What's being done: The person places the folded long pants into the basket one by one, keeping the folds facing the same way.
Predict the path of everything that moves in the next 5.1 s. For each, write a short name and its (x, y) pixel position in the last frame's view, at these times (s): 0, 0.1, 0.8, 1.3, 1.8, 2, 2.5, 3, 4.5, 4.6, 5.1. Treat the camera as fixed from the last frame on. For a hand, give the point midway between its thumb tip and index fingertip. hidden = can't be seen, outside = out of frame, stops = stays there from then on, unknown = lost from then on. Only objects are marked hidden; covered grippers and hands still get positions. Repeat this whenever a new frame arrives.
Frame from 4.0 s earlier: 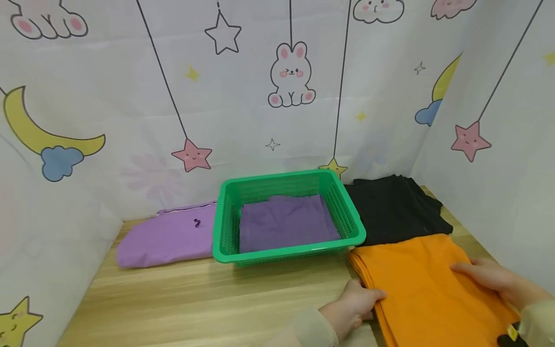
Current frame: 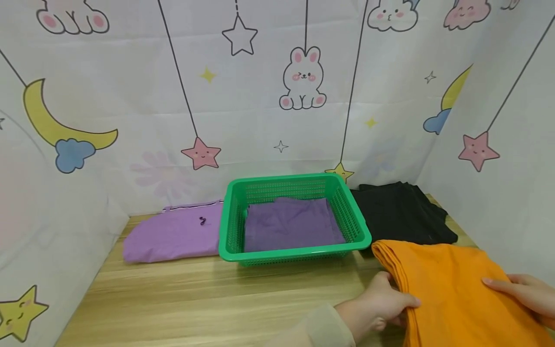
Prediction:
folded orange pants: (458, 300) (458, 300) (459, 297) (458, 294) (456, 293) (455, 292) (454, 291) (453, 287) (446, 284) stops
left hand: (403, 290) (403, 289) (404, 285) (402, 283) (400, 283) (399, 282) (399, 278) (397, 274) (391, 268) stops

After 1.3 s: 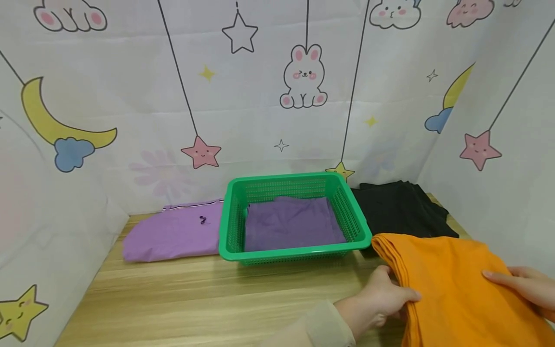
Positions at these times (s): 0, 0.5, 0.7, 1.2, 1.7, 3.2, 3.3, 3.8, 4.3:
folded orange pants: (459, 294) (457, 293) (456, 292) (455, 291) (454, 288) (448, 284) stops
left hand: (403, 283) (401, 283) (400, 282) (400, 279) (398, 274) (393, 268) (392, 267) (391, 266) (391, 261)
right hand: (476, 274) (472, 272) (471, 272) (470, 270) (468, 267) (460, 263) stops

